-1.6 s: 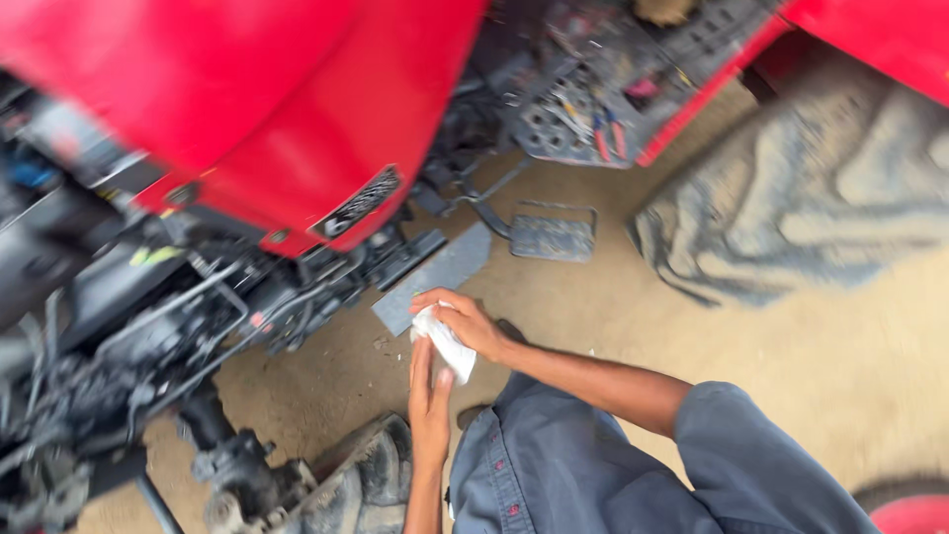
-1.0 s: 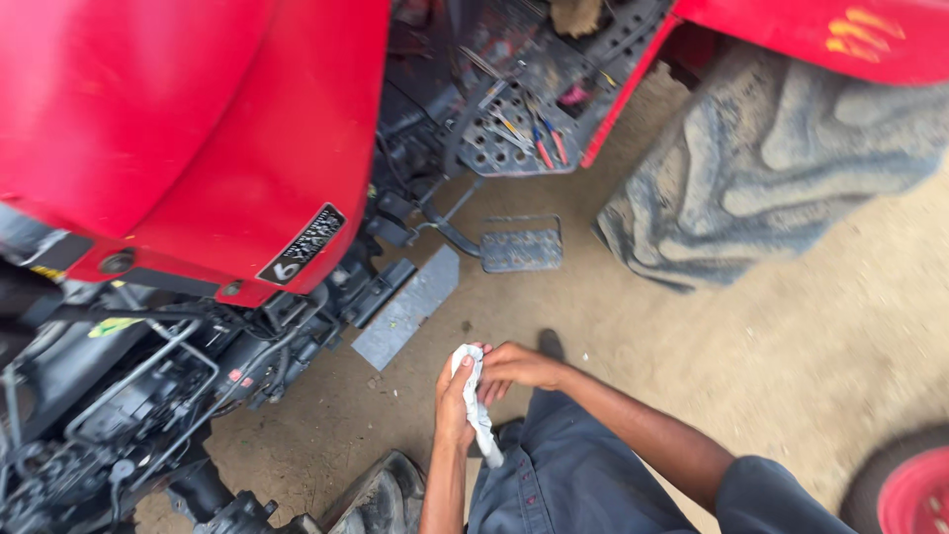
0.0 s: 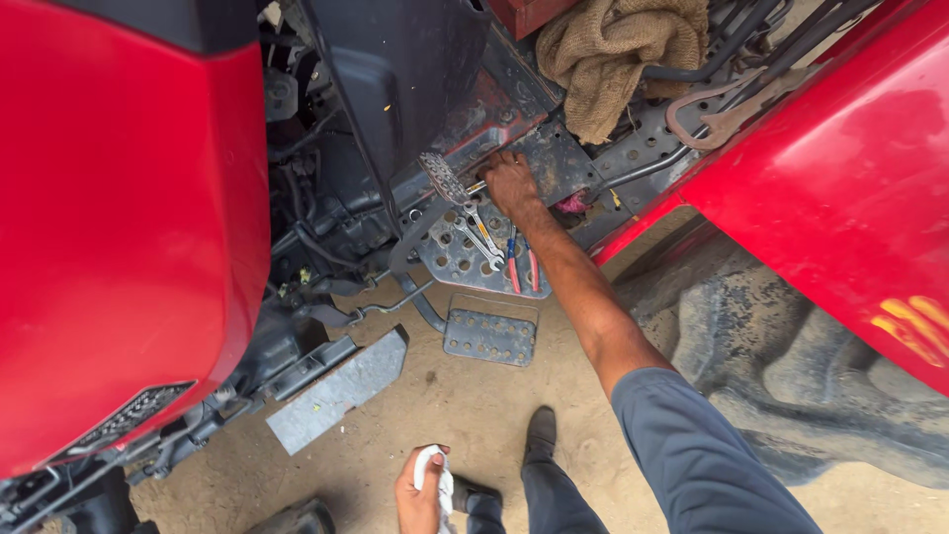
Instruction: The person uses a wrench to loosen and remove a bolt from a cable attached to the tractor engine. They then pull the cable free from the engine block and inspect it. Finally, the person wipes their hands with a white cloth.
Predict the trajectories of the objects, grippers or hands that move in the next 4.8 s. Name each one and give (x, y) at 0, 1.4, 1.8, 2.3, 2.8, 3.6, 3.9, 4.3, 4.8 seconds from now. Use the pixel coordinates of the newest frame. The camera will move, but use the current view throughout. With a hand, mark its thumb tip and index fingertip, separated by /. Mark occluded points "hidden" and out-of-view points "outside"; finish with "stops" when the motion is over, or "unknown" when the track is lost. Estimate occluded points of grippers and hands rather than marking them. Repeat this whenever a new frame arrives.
white cloth: (437, 482) (384, 507) outside (386, 521) (443, 404) (356, 427) (315, 438) (252, 454) outside
long silver ring wrench: (479, 185) outside outside (412, 488) (475, 303) hidden hidden hidden (395, 276)
left hand: (438, 456)/(445, 456) (401, 470)/(418, 456) (384, 508)/(403, 503) (402, 486)/(428, 479) (437, 386)/(445, 367) (331, 405)/(322, 384) (251, 451)/(224, 431) (221, 515)/(173, 495) outside/(136, 524)
right hand: (495, 183)/(486, 173) (526, 508)/(516, 503) (448, 500)/(447, 464) (424, 460)/(416, 440) (479, 255)/(475, 256) unknown

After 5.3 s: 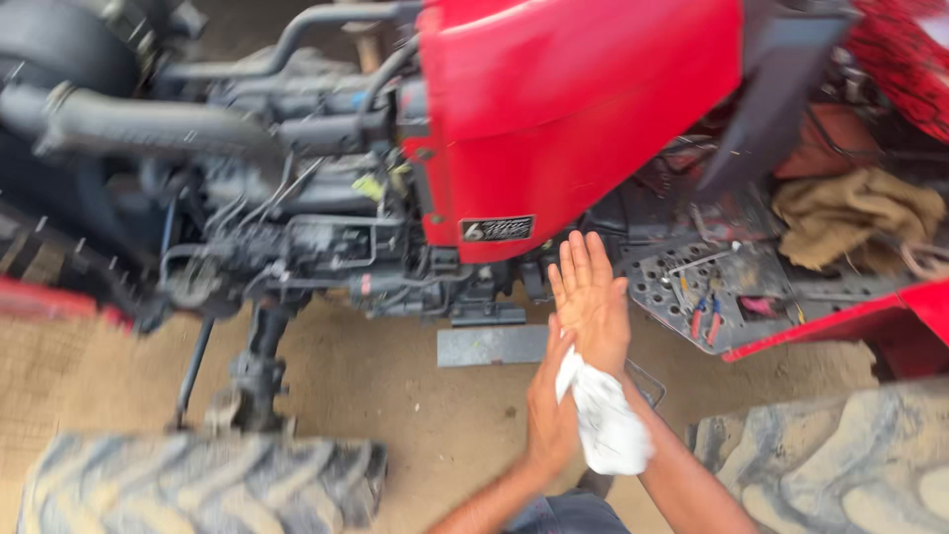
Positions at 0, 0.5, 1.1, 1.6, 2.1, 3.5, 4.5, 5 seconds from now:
white cloth: (603, 417) (551, 383) (579, 464) (629, 511) (599, 495) (447, 449) (478, 389) (500, 383)
left hand: (568, 357)/(548, 313) (579, 365)/(600, 349) (607, 431)/(619, 415) (638, 518)/(631, 500) (586, 533)/(573, 483) outside/(481, 513) (454, 372)/(444, 343) (493, 347)/(480, 310)
right hand: (613, 291)/(583, 244) (538, 390)/(496, 389) (553, 438)/(527, 441) (642, 533)/(622, 526) (607, 502)/(586, 495) (407, 466)/(404, 468) (449, 404)/(441, 409) (462, 387)/(452, 387)

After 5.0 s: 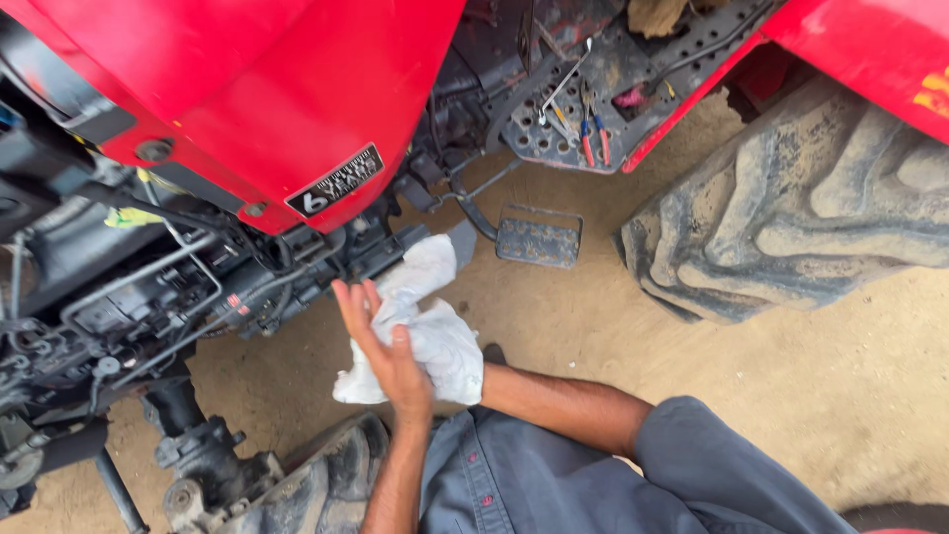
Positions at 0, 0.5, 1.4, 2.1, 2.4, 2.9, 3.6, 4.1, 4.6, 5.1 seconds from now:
white cloth: (426, 338) (413, 314) (417, 358) (411, 331) (395, 317) (426, 280) (380, 295) (438, 370) (388, 332) (418, 338)
left hand: (393, 322)/(350, 283) (465, 327)/(441, 286) (400, 325)/(382, 287) (394, 303)/(405, 300) (370, 301)/(389, 291) (414, 274)/(427, 259) (390, 275)/(403, 275) (441, 349)/(463, 342) (389, 315)/(403, 311) (404, 352)/(414, 309)
right hand: (388, 362)/(378, 365) (388, 328)/(373, 330) (382, 338)/(368, 330) (530, 253)/(529, 231) (614, 236)/(624, 217) (533, 243)/(551, 223) (393, 319)/(384, 295) (498, 241)/(503, 219) (561, 228)/(569, 212) (434, 274)/(397, 247)

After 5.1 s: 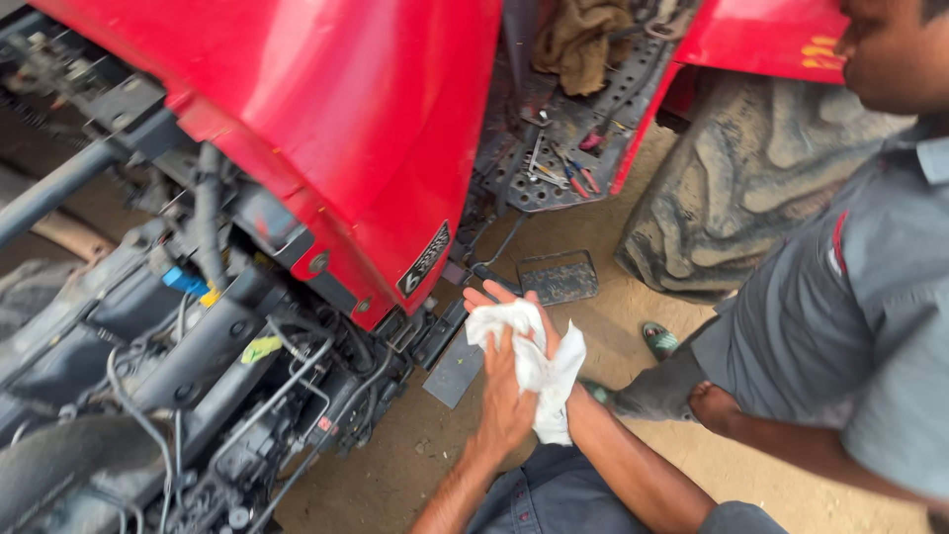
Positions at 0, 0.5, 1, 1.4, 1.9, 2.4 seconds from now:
white cloth: (537, 357) (502, 348) (424, 322) (406, 506) (422, 432) (408, 345)
left hand: (531, 373)/(527, 331) (522, 385)/(506, 323) (502, 420)/(458, 351) (459, 491)/(481, 367) (362, 415)/(351, 342) (453, 396)/(389, 346)
right hand: (530, 299)/(487, 292) (476, 308)/(445, 243) (435, 323)/(412, 282) (430, 355)/(399, 339) (435, 437)/(390, 403) (395, 367)/(396, 350)

